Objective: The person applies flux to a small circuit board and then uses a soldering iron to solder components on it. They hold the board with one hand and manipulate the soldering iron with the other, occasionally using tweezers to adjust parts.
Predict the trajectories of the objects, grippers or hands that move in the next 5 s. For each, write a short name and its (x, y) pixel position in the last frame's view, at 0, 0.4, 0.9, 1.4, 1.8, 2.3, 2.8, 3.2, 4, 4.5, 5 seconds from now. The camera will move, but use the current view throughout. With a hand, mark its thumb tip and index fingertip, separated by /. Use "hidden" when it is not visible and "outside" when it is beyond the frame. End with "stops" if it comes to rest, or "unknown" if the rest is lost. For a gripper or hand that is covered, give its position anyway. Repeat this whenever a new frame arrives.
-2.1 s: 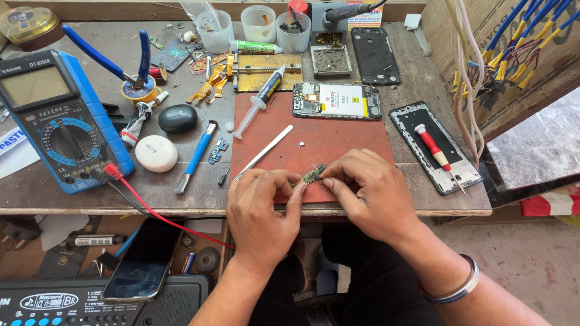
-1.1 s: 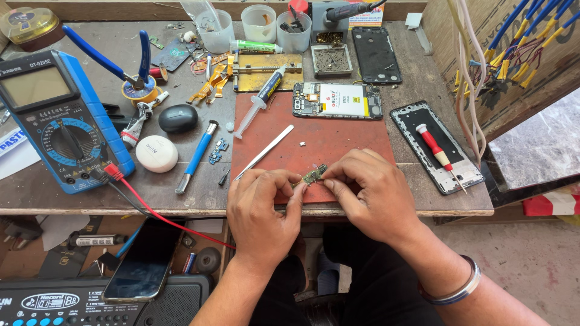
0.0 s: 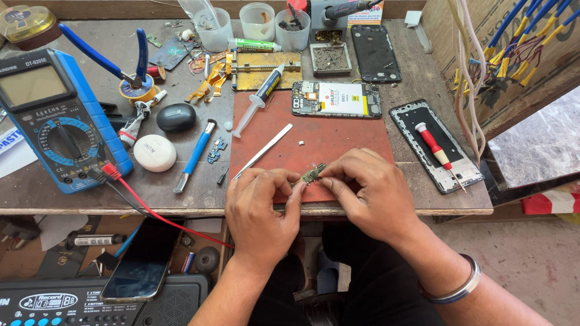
small green circuit board: (313, 174) (312, 174) (307, 182) (312, 184) (302, 191) (293, 201) (292, 202) (302, 201) (314, 192) (312, 187) (312, 187)
flux syringe: (259, 98) (259, 98) (259, 98) (259, 98) (259, 98) (259, 98) (240, 108) (389, 94) (395, 165) stops
tiny thin grey strip: hidden hidden hidden (326, 166) (333, 153) stops
left hand: (300, 184)/(292, 186) (300, 185)/(290, 186) (302, 186)/(301, 176) (293, 183)/(290, 186) (295, 197)/(285, 186) (281, 211)/(277, 196) (280, 207)/(276, 194) (291, 210)/(284, 201) (303, 209)/(300, 207) (305, 204)/(299, 206) (305, 204)/(299, 208)
right hand: (328, 181)/(327, 178) (327, 182)/(328, 179) (329, 185)/(323, 174) (336, 174)/(335, 167) (337, 160)/(334, 151) (273, 121)/(251, 105) (241, 105)/(223, 103) (377, 119)/(373, 84) (490, 144)/(418, 190) (488, 146)/(416, 191) (487, 147)/(414, 193)

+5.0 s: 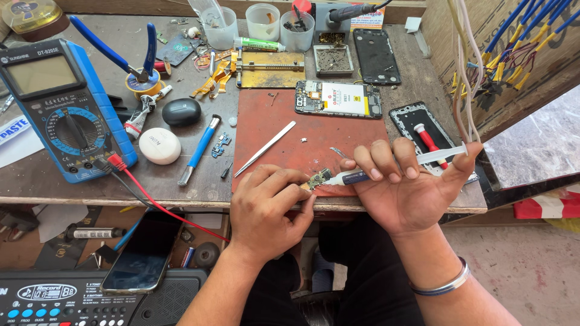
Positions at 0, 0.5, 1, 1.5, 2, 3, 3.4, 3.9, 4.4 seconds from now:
small green circuit board: (317, 179) (318, 180) (318, 179) (318, 179) (317, 181) (302, 186) (308, 192) (311, 192) (308, 188)
flux syringe: (395, 166) (396, 165) (397, 167) (398, 167) (401, 161) (246, 107) (249, 91) stops
soldering iron: (352, 13) (352, 13) (352, 13) (352, 13) (352, 13) (352, 13) (352, 13) (367, 6) (354, 49)
left hand: (310, 195)/(304, 198) (311, 196)/(304, 199) (310, 195)/(303, 199) (310, 195)/(304, 198) (309, 196)/(303, 199) (295, 203)/(286, 205) (296, 205)/(292, 203) (295, 199)/(294, 194) (294, 199)/(291, 187)
right hand: (485, 144)/(416, 186) (488, 149)/(417, 185) (489, 150)/(417, 187) (489, 149)/(420, 187) (502, 161)/(418, 167) (241, 98)/(224, 100) (312, 62)/(315, 45) (344, 2)/outside (336, 49)/(341, 33)

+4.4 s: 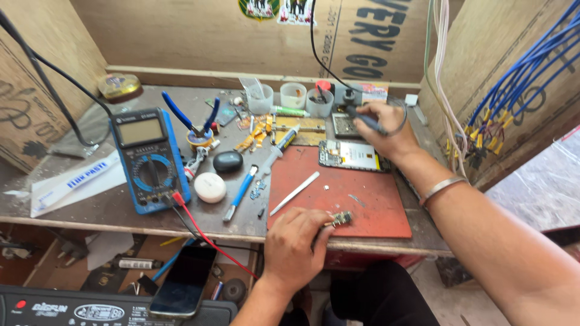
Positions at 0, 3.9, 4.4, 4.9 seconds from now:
soldering iron: (367, 120) (368, 106) stops
right hand: (356, 121)/(359, 111) (374, 98)/(382, 93) (372, 98)/(382, 96) (369, 96)/(378, 92)

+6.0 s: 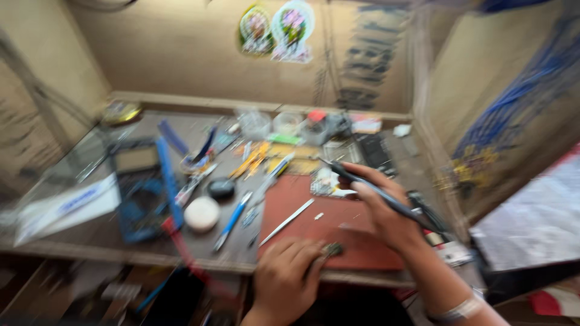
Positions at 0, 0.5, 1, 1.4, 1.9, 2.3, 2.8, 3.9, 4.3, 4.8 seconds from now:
soldering iron: (376, 191) (340, 213) (326, 169) (342, 158) (333, 164) (342, 164) (352, 166) (373, 151) (368, 152) (367, 153)
crumpled glue tube: (193, 184) (193, 184) (193, 184) (193, 184) (193, 184) (193, 184) hidden (309, 157) (328, 162) (328, 162)
left hand: (320, 258)/(318, 253) (304, 259)/(304, 251) (310, 250)/(307, 245) (314, 246)/(313, 239) (319, 246)/(316, 239) (336, 251)/(334, 245) (252, 181)/(248, 169) (305, 148)/(305, 149) (288, 159)/(278, 153) (235, 159)/(238, 152)
right hand: (359, 186)/(346, 168) (309, 216)/(306, 200) (293, 165)/(292, 152) (314, 149)/(320, 143) (305, 158)/(311, 150) (319, 157)/(322, 149) (330, 161)/(333, 152) (355, 139)/(358, 132) (350, 141)/(353, 135) (348, 143)/(352, 136)

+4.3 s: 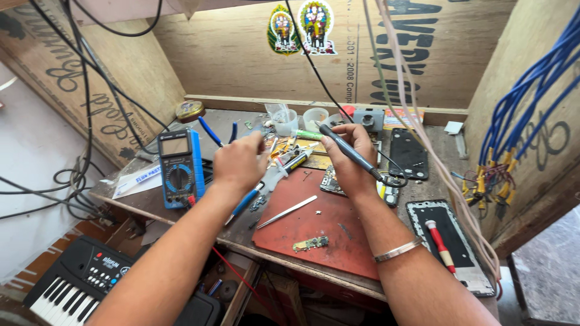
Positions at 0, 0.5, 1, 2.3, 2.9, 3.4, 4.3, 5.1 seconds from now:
blue-handled cutting pliers: (220, 135) (220, 135) (220, 135) (251, 129) (237, 134) (275, 144) (286, 143) (278, 161)
yellow solder wire spool: (229, 156) (229, 156) hidden (256, 159) (254, 155) (276, 182) (286, 183) (283, 183)
left hand: (269, 153)/(260, 147) (222, 150)/(226, 144) (233, 153)/(236, 150) (261, 121)/(251, 119) (252, 140)/(248, 131) (284, 148)/(271, 142) (296, 150)/(282, 144) (263, 216)/(260, 209)
right hand: (325, 138)/(334, 131) (323, 139)/(332, 133) (323, 139)/(331, 132) (321, 140)/(330, 133) (321, 140)/(330, 134) (320, 141)/(330, 134) (319, 142)/(329, 135) (319, 138)/(318, 128)

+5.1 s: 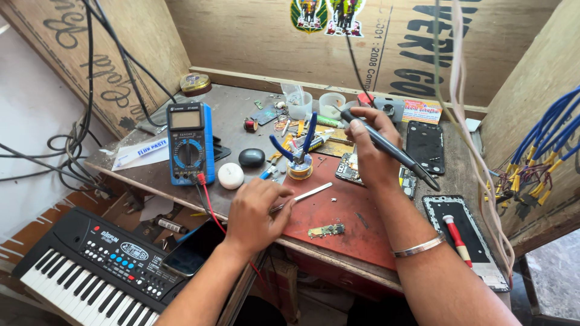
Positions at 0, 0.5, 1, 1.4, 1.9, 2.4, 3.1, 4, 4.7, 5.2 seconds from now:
soldering iron: (384, 145) (359, 177) (347, 183) (346, 179) (345, 180) (361, 177) (392, 208) (379, 270) stops
left hand: (293, 199)/(289, 192) (263, 209)/(258, 200) (258, 205)/(255, 199) (259, 203)/(257, 197) (259, 203)/(258, 198) (279, 211)/(276, 203) (302, 235)/(300, 230) (297, 236)/(297, 229) stops
right hand: (356, 122)/(354, 112) (319, 164)/(321, 147) (312, 186)/(313, 180) (315, 184)/(316, 178) (313, 185)/(315, 179) (325, 173)/(329, 169) (352, 199)/(352, 191) (341, 253)/(342, 242) stops

